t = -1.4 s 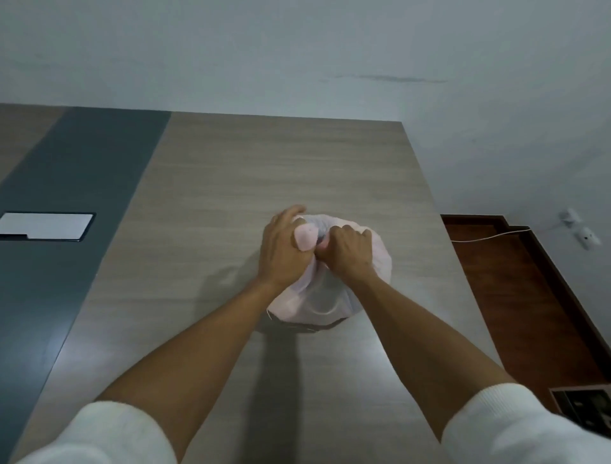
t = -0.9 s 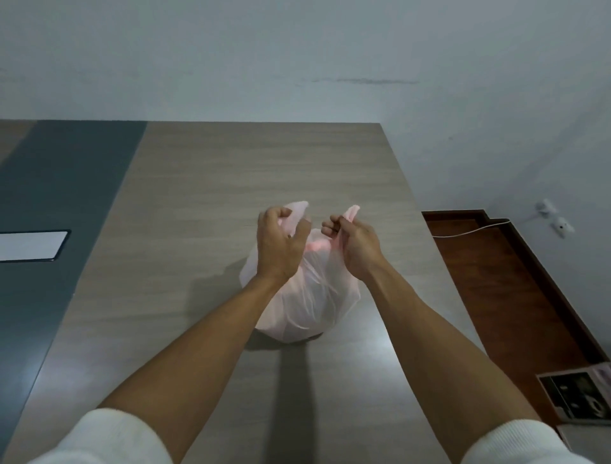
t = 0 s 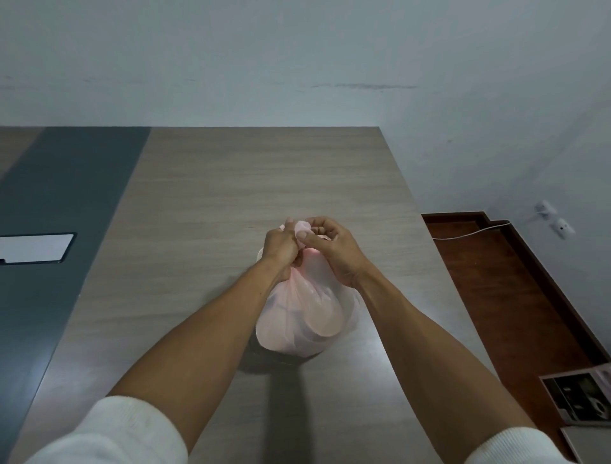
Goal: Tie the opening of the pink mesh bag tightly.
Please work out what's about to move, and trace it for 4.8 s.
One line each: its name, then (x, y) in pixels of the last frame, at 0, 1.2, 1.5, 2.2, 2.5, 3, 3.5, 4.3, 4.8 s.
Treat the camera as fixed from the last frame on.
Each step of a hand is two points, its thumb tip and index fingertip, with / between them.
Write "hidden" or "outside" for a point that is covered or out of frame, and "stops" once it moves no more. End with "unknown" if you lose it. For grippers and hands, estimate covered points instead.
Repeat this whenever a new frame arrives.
pink mesh bag of paper cups: (305, 298) (299, 286) (298, 271) (306, 279) (307, 281) (305, 287) (306, 284) (304, 287) (299, 280)
left hand: (291, 220)/(306, 233) (299, 224)/(310, 241) (266, 226)/(264, 249) (303, 240)/(302, 233) (313, 237)/(306, 233) (308, 240)/(298, 240) (299, 251)/(289, 257) (303, 250)/(284, 244) (272, 240)/(264, 242)
right hand: (300, 238)/(303, 229) (316, 242)/(320, 238) (340, 259)/(344, 263) (318, 239)/(316, 233) (311, 239)/(309, 232) (313, 234)/(313, 237) (314, 232)/(313, 236) (321, 216)/(312, 230) (314, 259)/(317, 269)

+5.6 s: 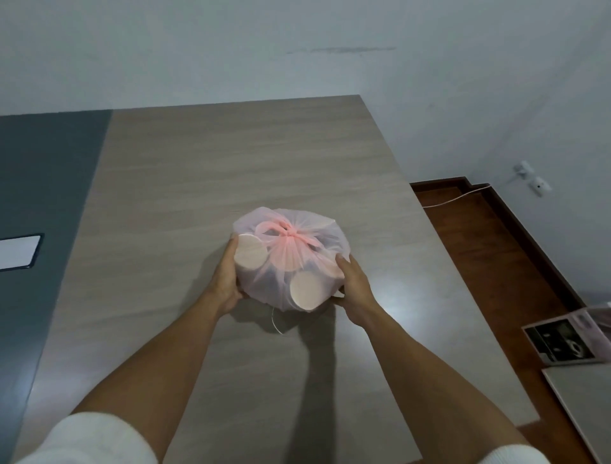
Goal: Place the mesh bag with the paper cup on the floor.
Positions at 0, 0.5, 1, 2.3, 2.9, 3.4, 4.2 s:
pink mesh bag of paper cups: (290, 259) (367, 246) outside outside outside (547, 281) (552, 289)
left hand: (238, 234)/(259, 249) (330, 207)/(342, 224) outside outside outside (541, 263)/(542, 268) (540, 278)/(533, 275)
right hand: (337, 255)/(336, 253) (419, 253)/(416, 247) outside outside outside (554, 301)/(559, 302) (552, 296)/(557, 298)

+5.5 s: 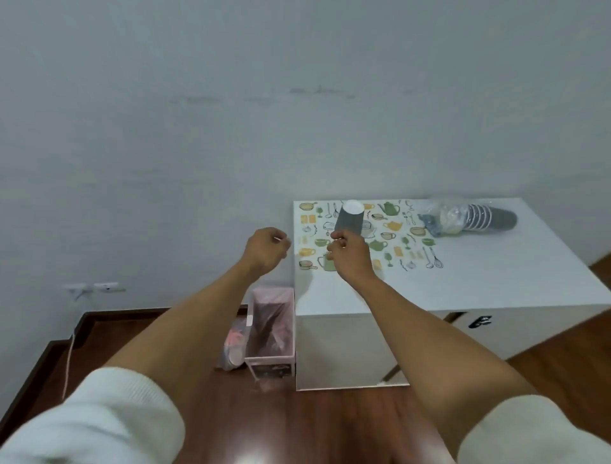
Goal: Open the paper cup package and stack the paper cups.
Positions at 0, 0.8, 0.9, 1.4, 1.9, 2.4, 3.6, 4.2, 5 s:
clear plastic cup wrapper: (460, 218) (460, 218) (460, 218) (462, 226) (453, 185) (448, 177) (450, 196) (462, 196) (463, 186)
stack of gray paper cups: (476, 217) (476, 217) (476, 217) (477, 222) (466, 181) (453, 180) (475, 185) (481, 184) (488, 175)
stack of gray paper cups: (499, 219) (499, 219) (499, 219) (485, 227) (477, 175) (470, 169) (476, 192) (487, 193) (488, 186)
left hand: (287, 240)/(286, 239) (438, 214)/(439, 218) (440, 212)/(439, 219) (452, 210)/(451, 211) (436, 187)/(440, 189) (427, 183)/(432, 182) (441, 195)/(446, 193) (442, 188)/(434, 192) (441, 207)/(425, 181)
right hand: (337, 246)/(330, 240) (490, 231)/(485, 223) (494, 229)/(496, 210) (492, 242)/(486, 220) (499, 178)/(477, 157) (504, 165)/(486, 148) (470, 211)/(455, 179) (487, 208)/(471, 177) (482, 203)/(475, 168)

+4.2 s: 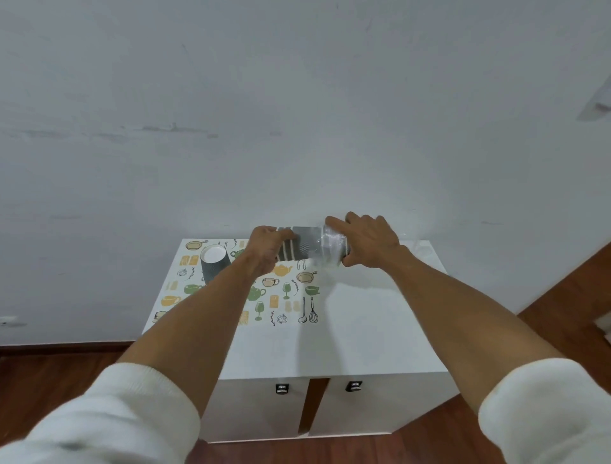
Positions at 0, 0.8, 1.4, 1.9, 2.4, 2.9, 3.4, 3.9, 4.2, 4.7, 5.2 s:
clear plastic cup wrapper: (331, 246) (329, 236) (286, 240) (288, 247) (278, 246) (284, 243) (301, 241) (295, 221) (289, 234) (280, 246) (271, 255)
stack of gray paper cups: (301, 244) (300, 236) (204, 227) (205, 252) (197, 248) (173, 256) (173, 256) (173, 256) (173, 256) (173, 256) (198, 261)
stack of gray paper cups: (346, 246) (344, 238) (302, 241) (302, 248) (292, 249) (292, 241) (277, 243) (254, 228) (213, 187) (210, 225) (211, 233)
short stack of gray paper cups: (215, 263) (215, 263) (215, 263) (215, 263) (215, 263) (215, 263) (215, 263) (215, 263) (215, 263) (215, 263) (218, 282)
left hand: (296, 239)/(293, 242) (297, 259)/(285, 229) (228, 247)/(203, 229) (228, 273)/(211, 257) (223, 244)/(217, 236) (271, 246)/(270, 250) (275, 263)/(259, 247) (256, 265)/(246, 246) (229, 221)/(210, 204) (227, 253)/(203, 230) (228, 256)/(203, 234)
right hand: (348, 261)/(333, 227) (340, 256)/(334, 218) (291, 259)/(298, 222) (292, 265)/(299, 232) (286, 268)/(289, 230) (289, 268)/(307, 233) (322, 251)/(321, 238) (319, 232)/(316, 225) (307, 246)/(312, 236) (298, 257)/(302, 249) (283, 267)/(291, 257)

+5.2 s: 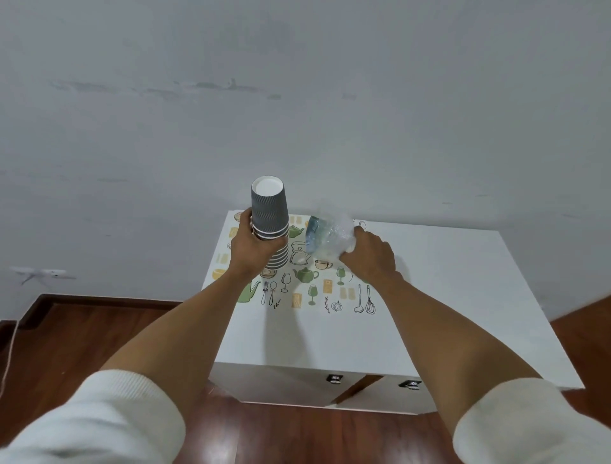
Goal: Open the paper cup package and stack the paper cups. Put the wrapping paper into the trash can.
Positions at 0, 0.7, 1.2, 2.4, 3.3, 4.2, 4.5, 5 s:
clear plastic cup wrapper: (329, 236) (327, 243) (332, 245) (361, 266) (350, 281) (151, 277) (100, 297) (154, 335)
stack of gray paper cups: (275, 249) (266, 216) stops
stack of gray paper cups: (269, 209) (265, 186) stops
short stack of gray paper cups: (276, 263) (271, 237) stops
left hand: (289, 236)/(261, 210) (290, 235)/(276, 240) (310, 234)/(300, 238) (337, 256)/(335, 258) (340, 252)/(333, 266) (119, 285)/(117, 283) (70, 321)/(77, 297) (141, 356)/(140, 344)
right hand: (344, 252)/(352, 241) (341, 262)/(355, 241) (378, 242)/(402, 231) (405, 192)/(424, 180) (376, 267)/(371, 260) (182, 278)/(180, 266) (129, 293)/(152, 282) (166, 338)/(176, 322)

